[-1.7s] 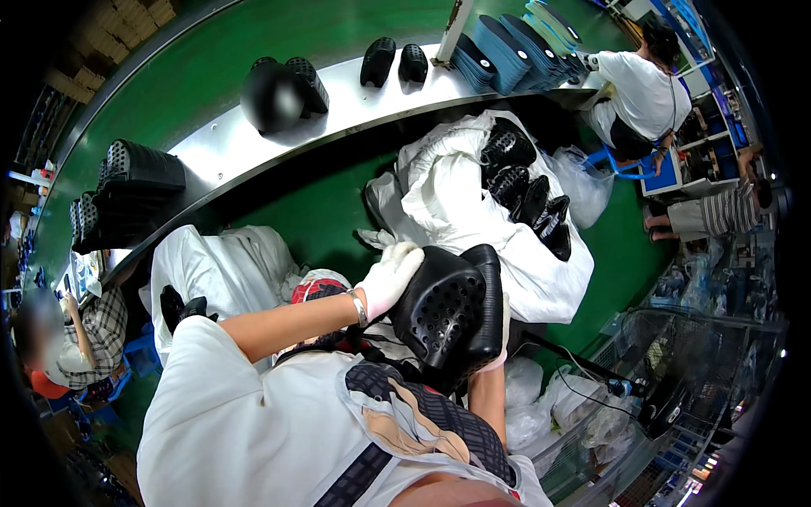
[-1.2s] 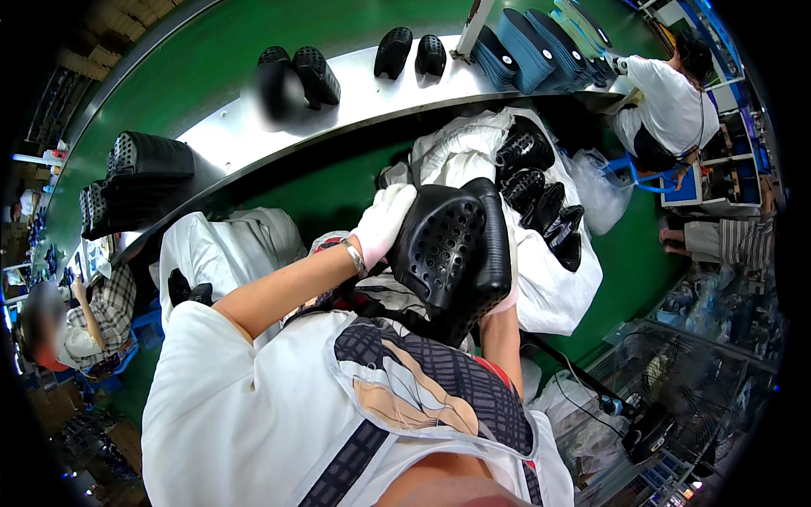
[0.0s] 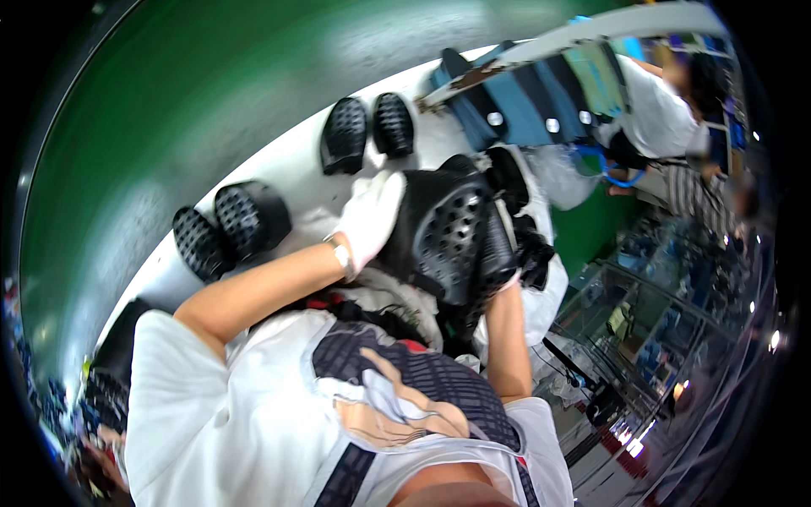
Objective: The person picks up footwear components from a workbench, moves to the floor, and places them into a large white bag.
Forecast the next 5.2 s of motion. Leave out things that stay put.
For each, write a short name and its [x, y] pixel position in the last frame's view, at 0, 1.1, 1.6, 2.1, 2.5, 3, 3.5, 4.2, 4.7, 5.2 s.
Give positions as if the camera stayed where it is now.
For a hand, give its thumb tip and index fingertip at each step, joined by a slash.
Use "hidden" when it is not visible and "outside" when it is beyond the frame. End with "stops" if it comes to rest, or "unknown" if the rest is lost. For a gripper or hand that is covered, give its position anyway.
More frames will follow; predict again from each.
tall double stack of black clog uppers: [450, 234] [420, 154] [402, 132] [396, 147] [422, 156] [420, 175] [408, 166] [399, 138] [400, 132] [392, 125]
left hand: [389, 204]/[396, 180] [334, 102]/[344, 115] [320, 92]/[341, 116] [310, 125]/[324, 127] [387, 101]/[395, 62] [440, 124]/[419, 111] [447, 114]/[428, 96] [383, 67]/[380, 87] [386, 75]/[384, 100] [331, 91]/[338, 129]
right hand: [493, 193]/[463, 190] [423, 104]/[403, 108] [410, 91]/[390, 94] [406, 96]/[386, 103] [410, 95]/[390, 105] [427, 108]/[411, 106] [405, 188]/[448, 140] [430, 161]/[458, 113] [421, 115]/[446, 81] [424, 131]/[448, 99]

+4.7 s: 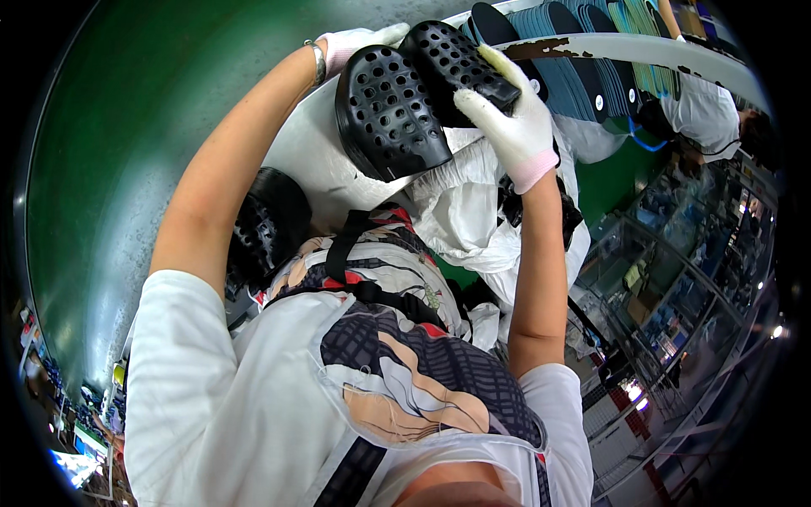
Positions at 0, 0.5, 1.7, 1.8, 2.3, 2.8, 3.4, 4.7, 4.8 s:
tall double stack of black clog uppers: [422, 99] [414, 97] [394, 82] [394, 82] [394, 82] [394, 82] [394, 82] hidden hidden
left hand: [403, 35]/[400, 60] [338, 60]/[349, 98] [294, 43]/[301, 66] [272, 40]/[281, 58] [220, 59]/[208, 50] outside [593, 188]/[625, 150] [449, 311]/[441, 302] [449, 311]/[440, 302]
right hand: [457, 99]/[484, 52] [459, 117]/[485, 73] [461, 180]/[514, 128] [474, 213]/[518, 169] [438, 288]/[443, 276] [401, 330]/[396, 329] [381, 335]/[373, 332] [391, 369]/[387, 362] [395, 371]/[391, 365]

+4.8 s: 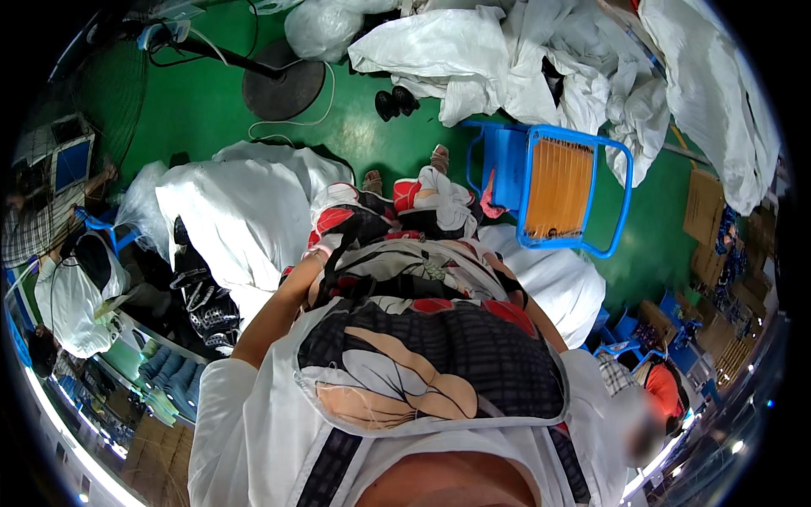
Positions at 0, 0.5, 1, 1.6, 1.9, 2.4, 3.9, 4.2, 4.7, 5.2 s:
short stack of black clog uppers: [385, 105] [385, 105] [385, 105] [351, 116] [352, 115] [350, 113] hidden hidden hidden hidden
black perforated clog upper: [404, 100] [404, 100] [404, 100] [372, 114] [373, 116] [370, 127] hidden hidden hidden hidden
large white woven sack: [433, 57] [433, 57] [433, 57] [433, 57] [433, 57] [433, 57] [433, 57] [433, 73] [450, 62] [440, 51]
left hand: [343, 264]/[348, 262] [367, 246]/[368, 246] [383, 128]/[392, 114] [346, 139]/[358, 123] [351, 130]/[352, 113] [348, 127]/[347, 109] [353, 117]/[358, 98] [334, 120]/[339, 100] [335, 122]/[337, 99] [374, 75]/[365, 47]
right hand: [465, 273]/[462, 272] [440, 214]/[440, 216] [412, 113]/[420, 108] [372, 122]/[382, 109] [368, 118]/[375, 110] [367, 122]/[365, 125] [371, 111]/[372, 105] [432, 63]/[436, 61] [463, 27]/[465, 19] [456, 20]/[458, 11]

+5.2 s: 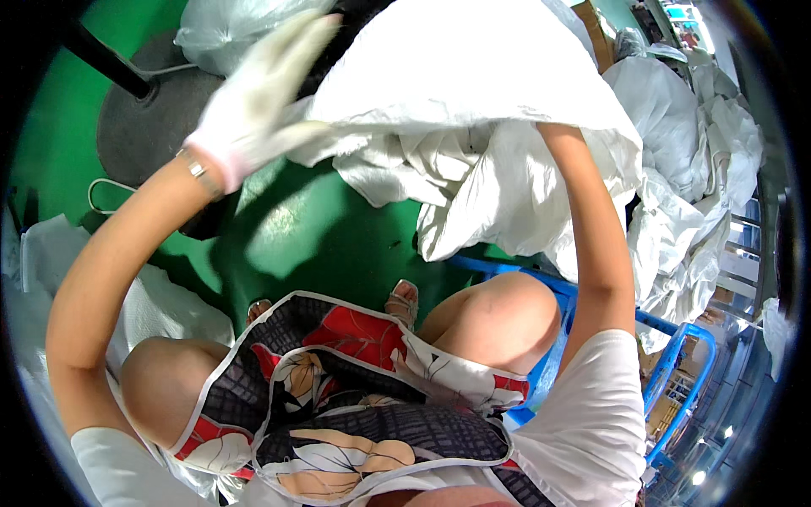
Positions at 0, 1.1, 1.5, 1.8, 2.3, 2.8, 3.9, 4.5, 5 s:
large white woven sack: [469, 108] [500, 130] [604, 215] [530, 186] [487, 179] [512, 172] [478, 165] [418, 164] [418, 164]
black perforated clog upper: hidden hidden hidden hidden hidden hidden [495, 122] [487, 120] [511, 156]
left hand: [322, 116]/[333, 18] [387, 39]/outside [620, 173]/[694, 57] [548, 155]/[572, 99] [499, 44]/[506, 65] [523, 27]/[549, 49] [434, 43]/[420, 49] [407, 50]/[375, 26] [267, 126]/[273, 121]
right hand: [518, 59]/[522, 47] [552, 57]/[554, 49] [617, 102]/[614, 89] [566, 188]/[559, 171] [541, 158]/[584, 99] [650, 86]/[648, 67] [567, 108]/[572, 97] [460, 132]/[483, 116] [524, 176]/[515, 143]

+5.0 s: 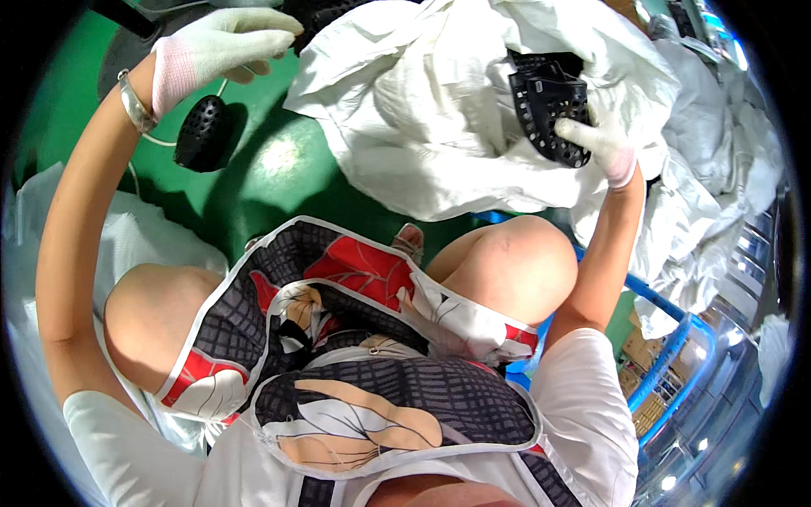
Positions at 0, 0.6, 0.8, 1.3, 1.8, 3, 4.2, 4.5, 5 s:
black perforated clog upper: [547, 101] [199, 56] [178, 76] [225, 130] [182, 121] [202, 114] [186, 135] stops
black perforated clog upper: [555, 127] [235, 7] [258, 37] [270, 117] [255, 139] [261, 149] stops
black perforated clog upper: hidden hidden hidden hidden hidden [537, 75] [318, 128] [303, 149] [227, 107]
left hand: [293, 34]/[297, 37] [224, 24]/[255, 31] [178, 42]/[207, 29] [226, 96]/[252, 91] [169, 90]/[182, 84] [210, 114]/[183, 87] [307, 169]/[324, 97] [305, 181]/[313, 144] [242, 128]/[229, 80]
right hand: [556, 126]/[547, 94] [277, 26]/outside [299, 47]/[287, 12] [259, 82]/[254, 85] [270, 112]/[262, 104] [543, 64]/[549, 66] [317, 156]/[306, 167] [317, 158]/[329, 163] [257, 95]/[242, 97]

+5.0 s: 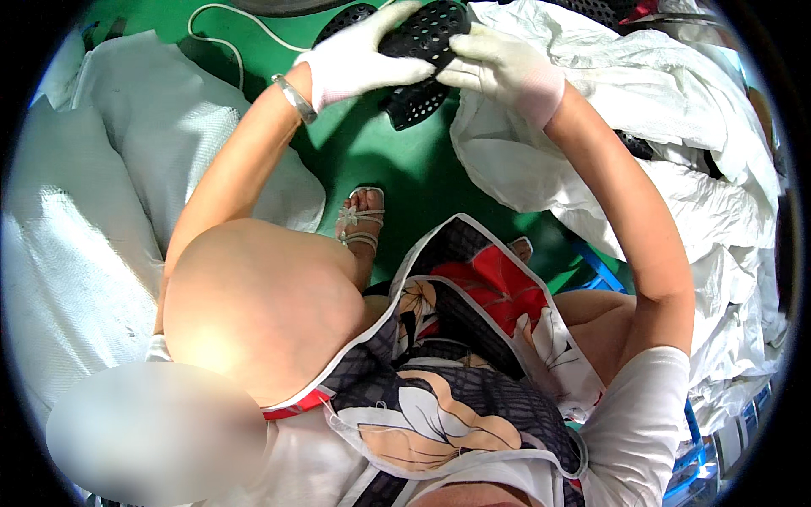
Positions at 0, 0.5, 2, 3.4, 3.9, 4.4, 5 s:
large white woven sack: [602, 127] [602, 127] [625, 185] [615, 162] [615, 162] [634, 191] [563, 173]
black perforated clog upper: [427, 38] [347, 35] hidden [349, 53] [349, 53] [349, 53] hidden
thick stack of black clog uppers: hidden hidden [604, 170] [574, 51] [429, 30] [489, 65] hidden
left hand: [423, 69]/[417, 10] [349, 61]/[316, 13] [563, 99]/[601, 88] outside outside [629, 49]/[639, 36] [603, 99]/[627, 93]
right hand: [453, 42]/[427, 35] [590, 166]/[589, 167] [583, 186]/[589, 149] [587, 26]/[530, 35] [421, 10]/[424, 32] [618, 137]/[612, 159] [584, 220]/[583, 215]

